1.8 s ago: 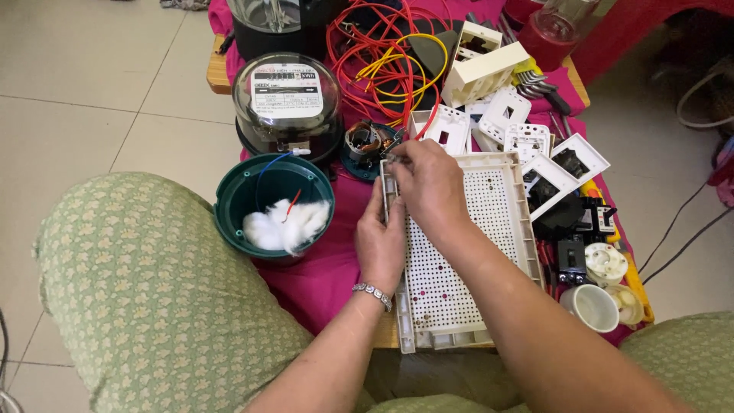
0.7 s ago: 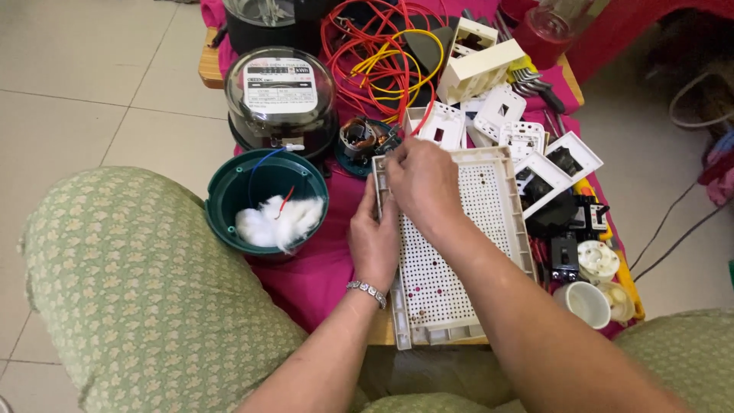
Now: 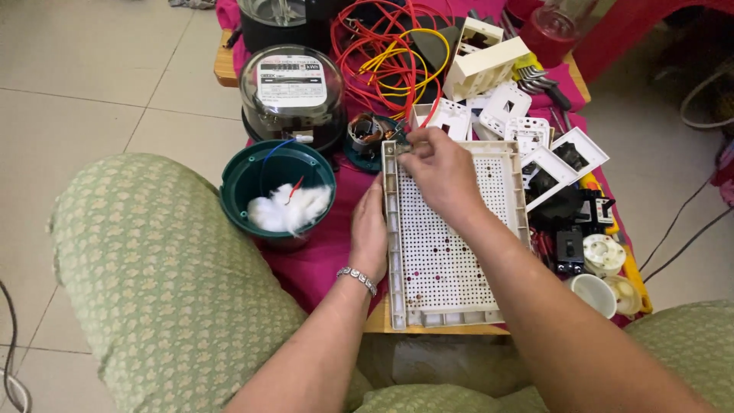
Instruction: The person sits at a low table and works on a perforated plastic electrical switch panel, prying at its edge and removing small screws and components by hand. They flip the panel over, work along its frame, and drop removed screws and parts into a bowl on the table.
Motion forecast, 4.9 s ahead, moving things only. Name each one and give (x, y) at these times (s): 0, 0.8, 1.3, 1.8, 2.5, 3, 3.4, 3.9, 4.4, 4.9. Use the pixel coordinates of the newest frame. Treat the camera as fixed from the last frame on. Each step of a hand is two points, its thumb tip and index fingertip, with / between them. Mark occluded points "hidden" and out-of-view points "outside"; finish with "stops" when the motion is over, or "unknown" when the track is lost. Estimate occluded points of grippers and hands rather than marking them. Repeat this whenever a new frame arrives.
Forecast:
perforated off-white plastic switch panel: (454, 236) (455, 224) (460, 237) (465, 254) (468, 167) (460, 156) (460, 151) (448, 148) (437, 138) (449, 143)
small dirty grey cotton wad: (403, 148) hidden hidden (410, 202) (464, 208) (452, 221) (430, 207) (432, 211) (450, 213) (453, 212)
left hand: (376, 186)/(385, 170) (375, 189)/(375, 173) (371, 184)/(380, 174) (391, 177)/(396, 181) (365, 170)/(364, 163) (374, 173)/(363, 166) (377, 168)/(393, 175) (370, 169)/(392, 181) (364, 165)/(379, 175) (375, 171)/(390, 180)
right hand: (403, 161)/(409, 141) (379, 193)/(384, 189) (382, 210)/(387, 201) (411, 209)/(413, 204) (462, 218)/(462, 202) (450, 230)/(447, 215) (426, 217)/(425, 201) (432, 216)/(431, 205) (450, 215)/(449, 209) (453, 218)/(450, 211)

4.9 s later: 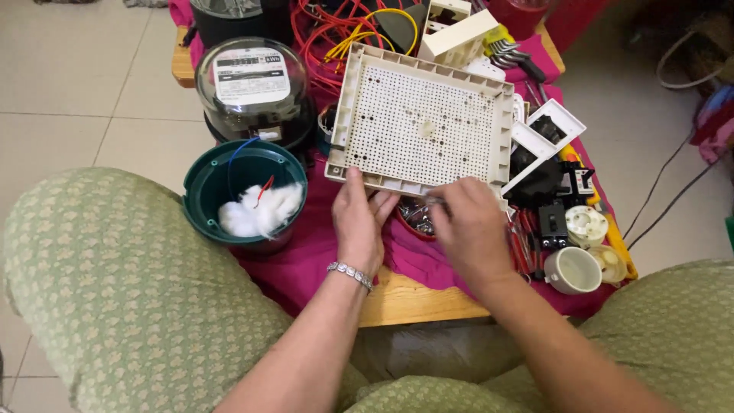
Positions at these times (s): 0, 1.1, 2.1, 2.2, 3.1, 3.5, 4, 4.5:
perforated off-white plastic switch panel: (424, 127) (422, 128) (429, 126) (423, 123) (414, 125) (431, 107) (436, 104) (440, 105)
small dirty grey cotton wad: (435, 198) (491, 213) (379, 177) (392, 176) (496, 168) (491, 166) hidden hidden
left hand: (351, 164)/(369, 171) (344, 162)/(361, 168) (340, 165)/(362, 173) (333, 158)/(361, 166) (393, 179)/(381, 183) (401, 184)/(388, 183) (403, 185)/(394, 177) (407, 188)/(403, 174)
right hand: (435, 205)/(431, 198) (488, 214)/(488, 206) (379, 188)/(381, 176) (418, 182)/(420, 176) (494, 173)/(502, 171) (487, 175)/(496, 171) (438, 179)/(439, 174) (401, 179)/(404, 168)

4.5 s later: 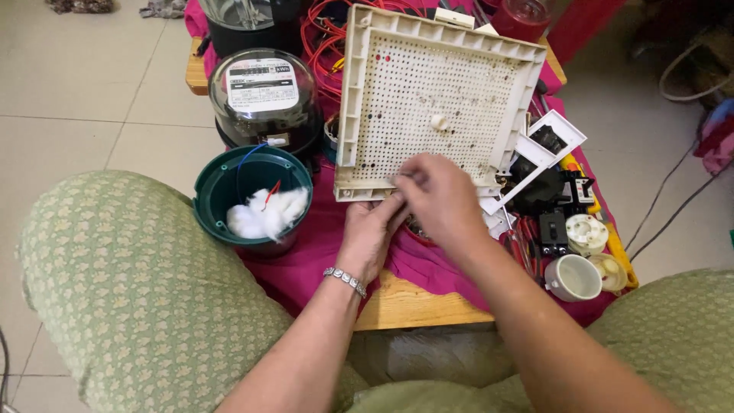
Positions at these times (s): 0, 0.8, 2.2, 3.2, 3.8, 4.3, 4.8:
small dirty grey cotton wad: hidden (366, 183) (335, 191) (334, 186) (336, 189) (335, 193) (443, 179)
left hand: (404, 192)/(400, 177) (390, 197)/(396, 189) (394, 197)/(398, 191) (394, 198)/(395, 189) (394, 196)/(394, 185) (393, 198)/(392, 186) (395, 198)/(385, 182)
right hand: (398, 183)/(401, 172) (370, 187)/(372, 181) (340, 192)/(343, 189) (339, 189)/(342, 187) (342, 195)/(340, 191) (340, 196)/(346, 192) (454, 183)/(458, 182)

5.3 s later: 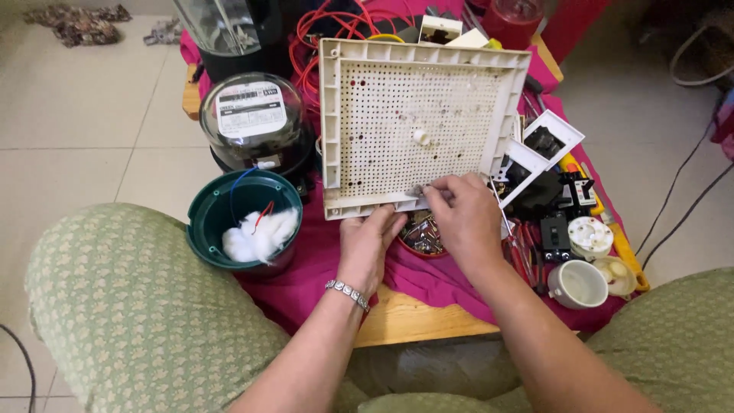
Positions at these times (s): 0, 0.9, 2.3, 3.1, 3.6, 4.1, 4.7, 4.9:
perforated off-white plastic switch panel: (419, 126) (420, 132) (436, 133) (434, 130) (495, 169) (482, 203) (417, 162) (416, 152)
small dirty grey cotton wad: (421, 190) hidden hidden (493, 198) hidden hidden (486, 131) (485, 117)
left hand: (394, 204)/(388, 200) (374, 164)/(381, 180) (385, 158)/(407, 174) (399, 187)/(423, 194) (509, 242)/(518, 231) (562, 320)/(552, 303) (375, 177)/(393, 143) (380, 165)/(393, 126)
right hand: (427, 193)/(433, 189) (461, 188)/(459, 173) (450, 182)/(457, 178) (505, 180)/(507, 185) (580, 181)/(566, 178) (543, 188)/(572, 170) (509, 123)/(532, 115) (520, 108)/(542, 94)

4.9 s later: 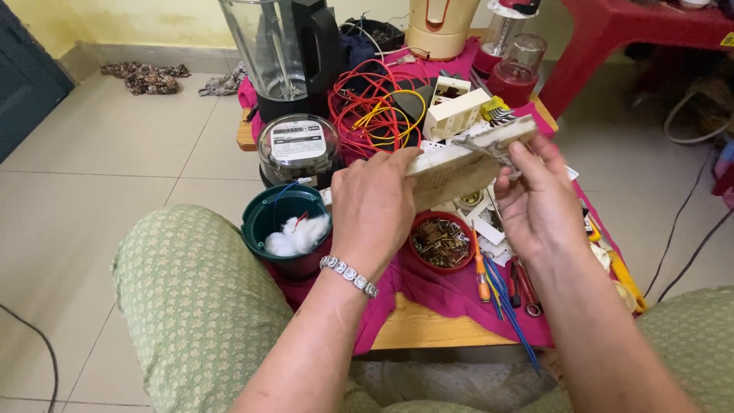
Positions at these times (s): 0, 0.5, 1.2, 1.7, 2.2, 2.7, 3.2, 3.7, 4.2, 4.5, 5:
perforated off-white plastic switch panel: (436, 174) (431, 164) (437, 158) (430, 156) (429, 153) (425, 157) (428, 155) stops
small dirty grey cotton wad: (491, 150) (475, 128) (488, 123) (506, 114) (477, 135) hidden hidden hidden hidden (522, 109) hidden
left hand: (408, 182)/(419, 153) (425, 166)/(425, 140) (439, 159)/(428, 139) (436, 156)/(424, 136) (435, 156)/(425, 140) (432, 158)/(420, 142) (435, 160)/(423, 143) (432, 158)/(420, 143) (439, 159)/(427, 145) stops
right hand: (517, 143)/(534, 135) (488, 122)/(497, 115) (497, 112)/(503, 102) (496, 122)/(505, 100) (455, 130)/(464, 132) (482, 118)/(490, 127) (487, 118)/(497, 126) (515, 113)/(526, 118) (554, 112)/(561, 114) (521, 114)/(522, 112) (505, 110)/(515, 110)

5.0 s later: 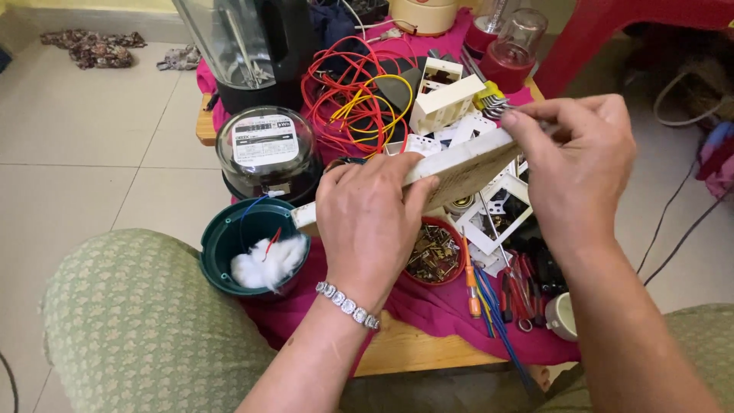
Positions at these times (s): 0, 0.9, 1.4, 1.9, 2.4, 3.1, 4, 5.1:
perforated off-white plastic switch panel: (422, 178) (419, 173) (421, 172) (425, 181) (421, 179) (419, 175) (477, 161) (470, 151)
small dirty grey cotton wad: hidden hidden hidden (551, 123) (498, 137) (421, 158) hidden (354, 191)
left hand: (429, 180)/(413, 160) (423, 174)/(407, 152) (423, 173)/(407, 150) (429, 182)/(413, 163) (427, 181)/(411, 160) (415, 176)/(411, 157) (365, 204)/(358, 183) (359, 203)/(355, 183)
right hand: (510, 117)/(523, 116) (457, 144)/(464, 149) (476, 129)/(484, 140) (526, 109)/(537, 118) (538, 109)/(543, 116) (423, 167)/(431, 171) (392, 167)/(410, 178) (358, 183)/(373, 184)

